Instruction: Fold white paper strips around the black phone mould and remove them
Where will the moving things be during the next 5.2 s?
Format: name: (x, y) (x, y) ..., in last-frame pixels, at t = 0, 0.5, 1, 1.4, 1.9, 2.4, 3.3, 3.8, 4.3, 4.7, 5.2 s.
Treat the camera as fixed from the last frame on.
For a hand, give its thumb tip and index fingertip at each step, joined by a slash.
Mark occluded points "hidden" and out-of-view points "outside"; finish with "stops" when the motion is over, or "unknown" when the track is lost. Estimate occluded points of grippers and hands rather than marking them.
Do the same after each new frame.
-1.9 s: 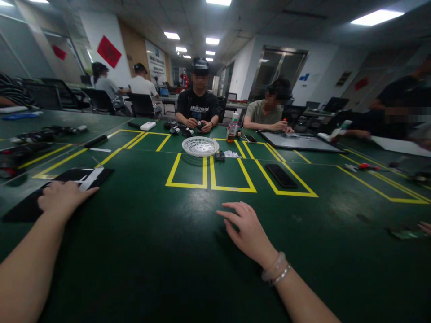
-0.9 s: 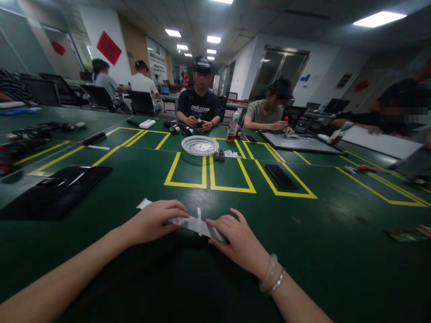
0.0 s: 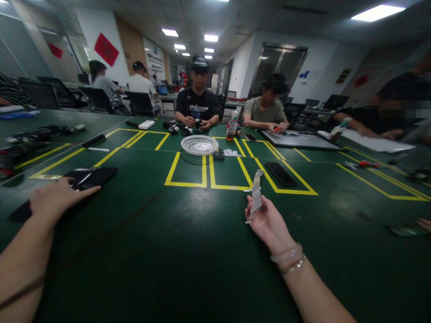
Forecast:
black rectangular plastic mould: (67, 190) (187, 207) (191, 219) (186, 217) (186, 217) (186, 217) (174, 204) (78, 184) (66, 190) stops
white flat ribbon strip: (257, 188) (254, 189) (240, 178) (184, 214) (177, 221) (178, 222) (167, 212) (85, 187) (96, 186) (103, 186) (190, 220)
left hand: (98, 186)/(89, 192) (177, 232)/(183, 202) (185, 251)/(197, 211) (146, 179)/(163, 169) (142, 176)/(153, 175) (166, 201)/(155, 198) (173, 225)/(180, 192) (104, 187)/(98, 186) unknown
right hand: (258, 196)/(254, 193) (256, 195)/(254, 193) (241, 199)/(240, 186) (223, 230)/(206, 223) (222, 237)/(203, 230) (216, 236)/(204, 229) (227, 217)/(219, 202) (228, 217)/(219, 203) unknown

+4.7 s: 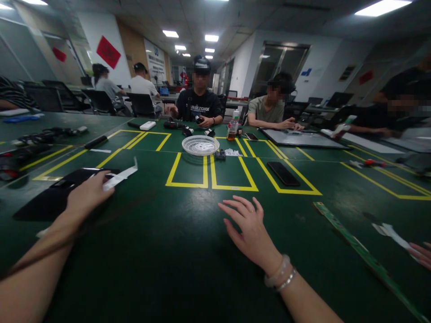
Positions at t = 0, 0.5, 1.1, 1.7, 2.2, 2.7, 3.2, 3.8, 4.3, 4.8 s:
black rectangular plastic mould: (66, 192) (66, 192) (69, 192) (124, 179) (191, 219) (189, 217) (189, 219) (120, 177) (61, 193) (58, 194)
white flat ribbon strip: (104, 188) (190, 221) (233, 188) (249, 188) (240, 180) (178, 222) (180, 225) (118, 184) (74, 192) (89, 186)
left hand: (115, 187)/(115, 174) (179, 220)/(192, 215) (104, 187)/(86, 190) (135, 185)/(124, 173) (185, 246)/(197, 212) (194, 250)/(199, 241) (191, 248)/(199, 211) (137, 187)/(127, 173) (99, 191)/(83, 210) (102, 188)/(91, 197)
right hand: (229, 219)/(218, 206) (217, 234)/(208, 218) (243, 199)/(237, 195) (252, 193)/(249, 190) (239, 203)/(238, 188) (225, 235)/(205, 229) (228, 232)/(206, 224) (231, 221)/(215, 208) stops

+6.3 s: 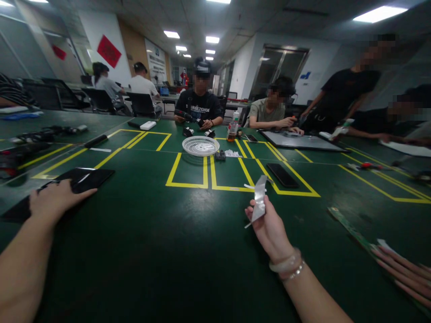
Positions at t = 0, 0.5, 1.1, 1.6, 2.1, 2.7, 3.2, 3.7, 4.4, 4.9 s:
black rectangular plastic mould: (123, 198) (183, 203) (191, 219) (191, 217) (185, 212) (67, 188) (56, 194) stops
white flat ribbon strip: (259, 196) (258, 195) (194, 194) (182, 233) (176, 228) (83, 185) (84, 188) (86, 187) (190, 221) (237, 183)
right hand: (263, 196)/(257, 197) (261, 196)/(257, 195) (224, 221)/(214, 212) (214, 245)/(206, 234) (223, 228)/(213, 215) (223, 233)/(212, 220) (222, 233)/(212, 222) (222, 234)/(212, 222) (216, 237)/(205, 216) (243, 198)/(243, 190)

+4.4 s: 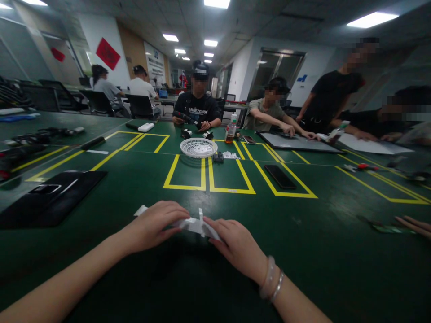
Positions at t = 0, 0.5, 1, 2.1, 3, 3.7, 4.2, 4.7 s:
black rectangular plastic mould: (51, 196) (50, 197) (69, 189) (190, 223) (189, 225) (117, 173) (56, 194) (55, 194)
white flat ribbon strip: (187, 223) (234, 185) (243, 196) (182, 209) (181, 235) (116, 180) (75, 191) (77, 196)
left hand: (180, 229)/(190, 220) (97, 190)/(75, 198) (94, 189)/(82, 195) (190, 246)/(200, 243) (191, 254)/(198, 215) (128, 182)/(116, 176) (92, 187)/(73, 195) (92, 193)/(82, 199)
right hand: (213, 240)/(202, 218) (240, 200)/(240, 192) (246, 201)/(240, 202) (221, 230)/(206, 221) (222, 225)/(215, 220) stops

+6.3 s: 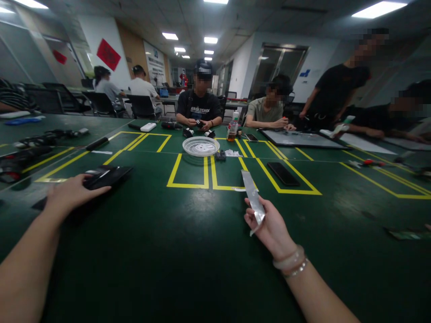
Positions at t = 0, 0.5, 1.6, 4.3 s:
black rectangular plastic mould: (86, 187) (191, 218) stops
white flat ribbon strip: (252, 194) (255, 192) (188, 226) (151, 187)
left hand: (111, 187)/(101, 182) (182, 244)/(194, 213) (189, 235)/(194, 230) (147, 192)/(152, 182)
right hand: (256, 197)/(250, 198) (258, 195)/(253, 191) (217, 239)/(207, 229) (225, 224)/(216, 212)

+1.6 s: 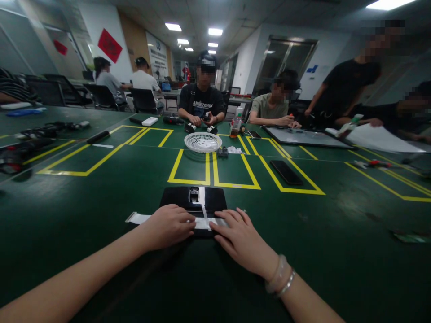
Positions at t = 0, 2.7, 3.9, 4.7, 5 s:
black rectangular plastic mould: (191, 213) (191, 213) (63, 189) (194, 210) (196, 213)
white flat ribbon strip: (189, 223) (151, 183) (233, 180) (246, 180) (227, 174)
left hand: (190, 231)/(195, 226) (148, 187)/(152, 177) (99, 187)/(85, 194) (191, 235)/(199, 205) (191, 237)/(201, 208)
right hand: (218, 236)/(208, 226) (226, 222)/(217, 209) (247, 196)/(246, 188) (252, 194)/(247, 188) (234, 210)/(228, 193)

